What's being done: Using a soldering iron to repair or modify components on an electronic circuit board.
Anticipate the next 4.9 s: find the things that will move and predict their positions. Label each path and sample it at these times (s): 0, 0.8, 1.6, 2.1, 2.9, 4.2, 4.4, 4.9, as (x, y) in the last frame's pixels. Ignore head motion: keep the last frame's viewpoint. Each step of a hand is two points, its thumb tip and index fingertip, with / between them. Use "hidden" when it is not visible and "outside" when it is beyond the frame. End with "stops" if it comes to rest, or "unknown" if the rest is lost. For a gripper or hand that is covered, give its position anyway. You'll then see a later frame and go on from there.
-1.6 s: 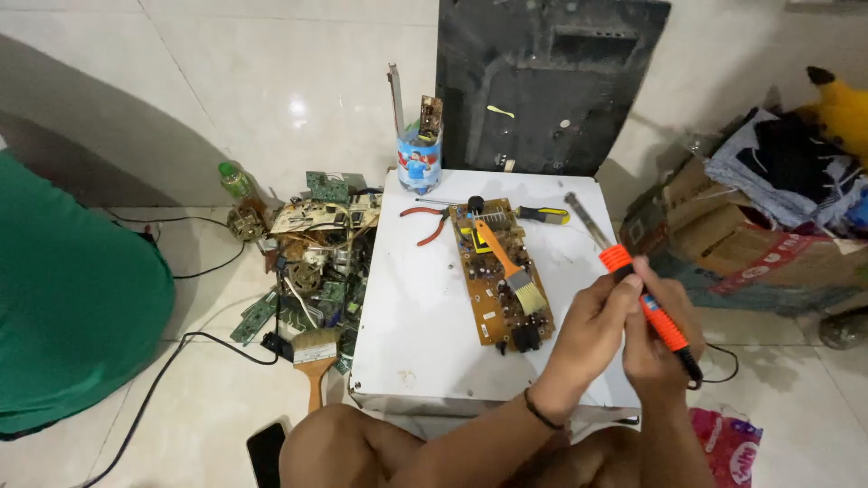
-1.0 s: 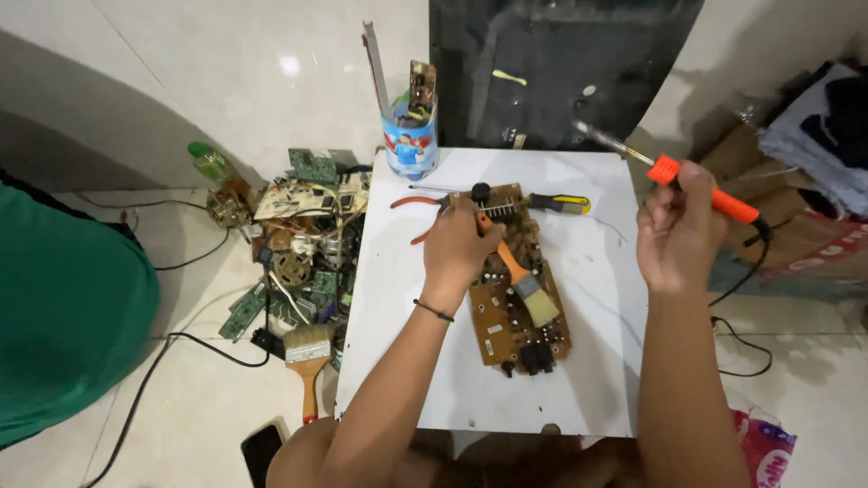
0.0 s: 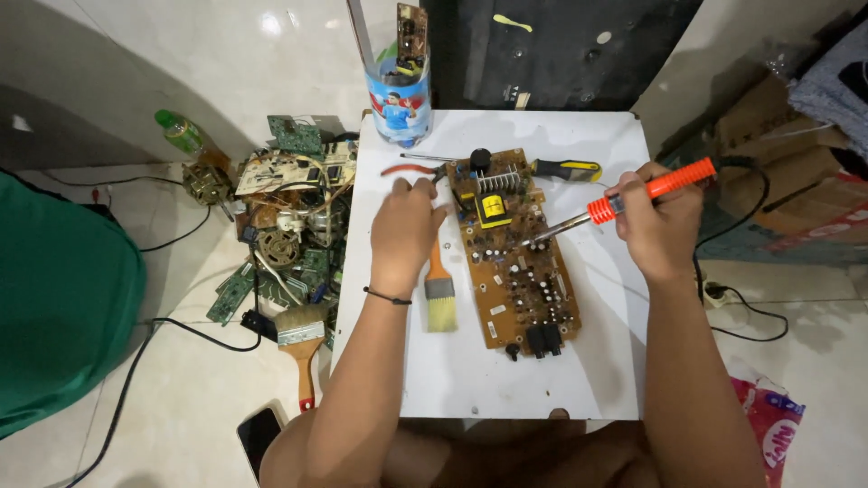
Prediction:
small paintbrush with orange handle: (438, 275) (443, 297) stops
left hand: (441, 213)/(432, 201) (491, 225)/(487, 216) (489, 224)/(487, 212) (489, 223)/(487, 213) (488, 223)/(486, 212) (493, 223)/(484, 217) (504, 234)/(497, 228) (509, 240)/(500, 234)
right hand: (621, 180)/(609, 198) (615, 182)/(604, 198) (615, 181)/(606, 194) (611, 183)/(603, 198) (603, 195)/(603, 199) (608, 191)/(625, 218) stops

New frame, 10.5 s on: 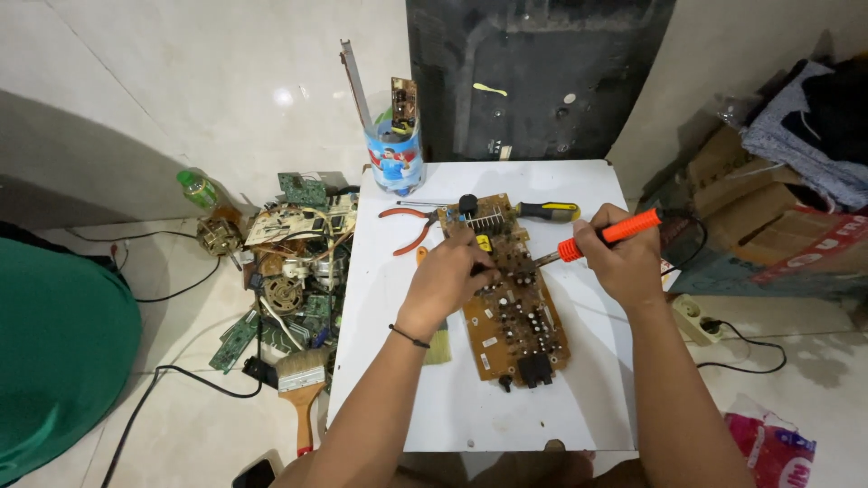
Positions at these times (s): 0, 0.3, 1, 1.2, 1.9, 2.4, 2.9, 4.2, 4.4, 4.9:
right hand: (580, 223)/(589, 242) (579, 225)/(588, 243) (578, 224)/(587, 243) (579, 224)/(589, 243) (602, 218)/(610, 237) stops

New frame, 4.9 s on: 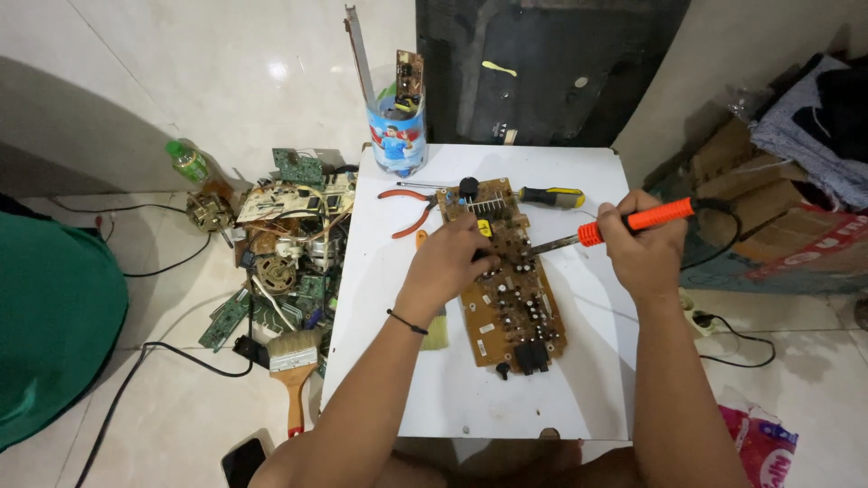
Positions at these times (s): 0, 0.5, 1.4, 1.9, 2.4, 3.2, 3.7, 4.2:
orange soldering iron: (602, 230) (595, 242) (594, 238) (595, 238) (592, 238) (594, 238) (594, 239) (586, 241)
right hand: (609, 208)/(615, 227) (597, 220)/(607, 238) (592, 222)/(601, 239) (592, 219)/(600, 237) (592, 220)/(599, 236) (594, 220)/(601, 235) (594, 218)/(601, 236) (585, 221)/(594, 238)

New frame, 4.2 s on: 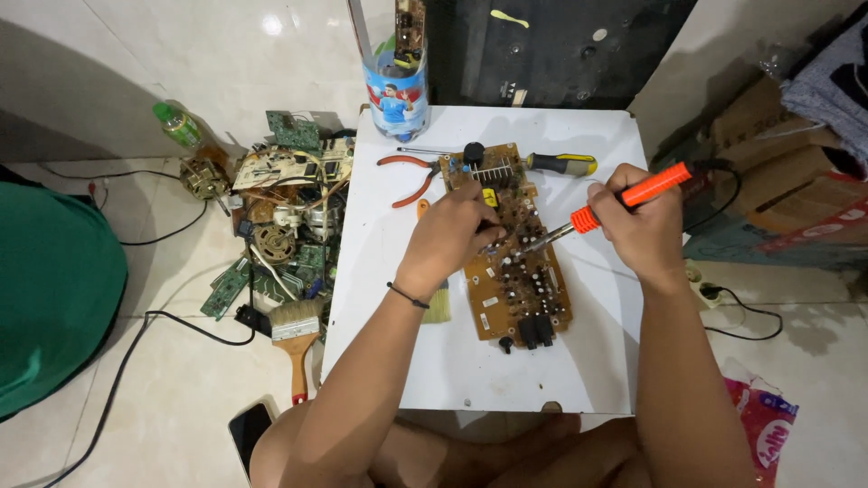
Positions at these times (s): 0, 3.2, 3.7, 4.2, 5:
right hand: (596, 193)/(605, 212) (589, 183)/(596, 205) (590, 182)/(598, 203) (591, 181)/(600, 201) (606, 176)/(607, 196)

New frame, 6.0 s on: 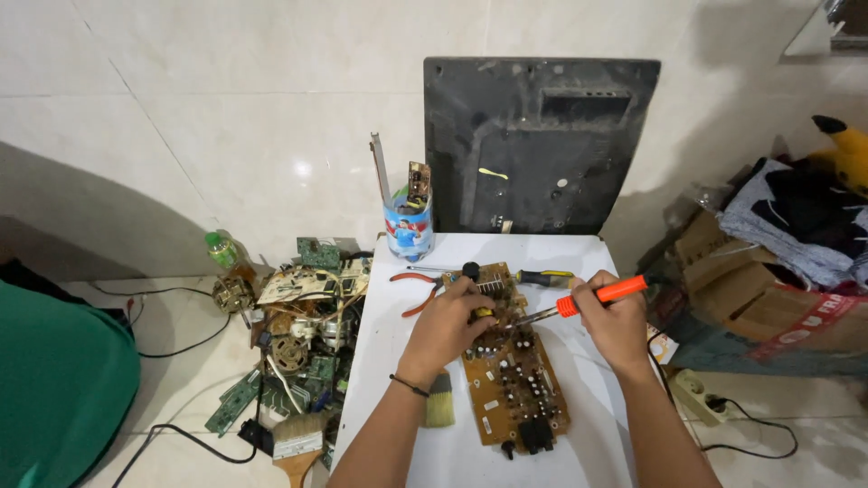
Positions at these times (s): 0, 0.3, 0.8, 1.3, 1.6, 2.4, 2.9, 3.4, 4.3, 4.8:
orange soldering iron: (576, 304) (577, 300) (567, 308) (541, 345) (539, 348) (538, 349) (539, 343) (541, 339) (556, 345) (595, 304)
right hand: (578, 286)/(581, 304) (580, 285)/(581, 303) (572, 291)/(575, 310) (525, 332)/(547, 345) (521, 335)/(543, 354) (523, 335)/(536, 350) (523, 334)/(541, 346) (533, 324)/(546, 337) (553, 316)/(578, 337) (597, 287)/(601, 303)

